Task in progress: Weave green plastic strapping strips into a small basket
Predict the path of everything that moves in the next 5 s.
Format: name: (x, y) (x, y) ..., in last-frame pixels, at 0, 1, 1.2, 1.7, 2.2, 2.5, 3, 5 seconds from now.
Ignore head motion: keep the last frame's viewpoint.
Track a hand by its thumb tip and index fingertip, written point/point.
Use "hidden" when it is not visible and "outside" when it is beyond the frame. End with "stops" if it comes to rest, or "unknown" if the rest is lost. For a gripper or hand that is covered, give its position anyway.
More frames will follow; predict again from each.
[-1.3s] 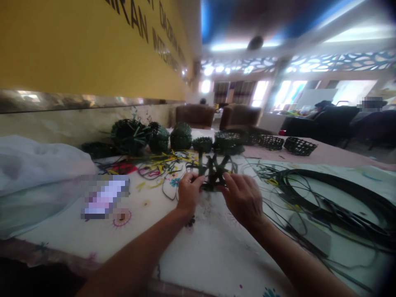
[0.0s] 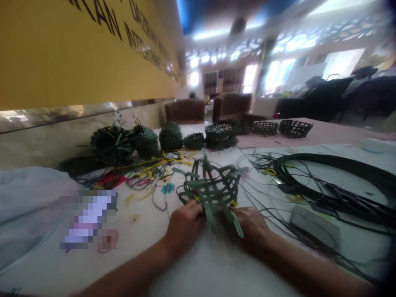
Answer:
left hand: (198, 216)/(201, 221) (205, 213)/(210, 203) (205, 213)/(209, 204) (208, 208)/(210, 203) (203, 206)/(209, 207) (205, 208)/(208, 208) (205, 208)/(206, 209) (201, 226)/(205, 223)
right hand: (230, 223)/(232, 228) (227, 218)/(218, 220) (227, 216)/(218, 220) (228, 221)/(218, 223) (224, 220)/(218, 229) (226, 217)/(218, 227) (223, 216)/(212, 221) unknown

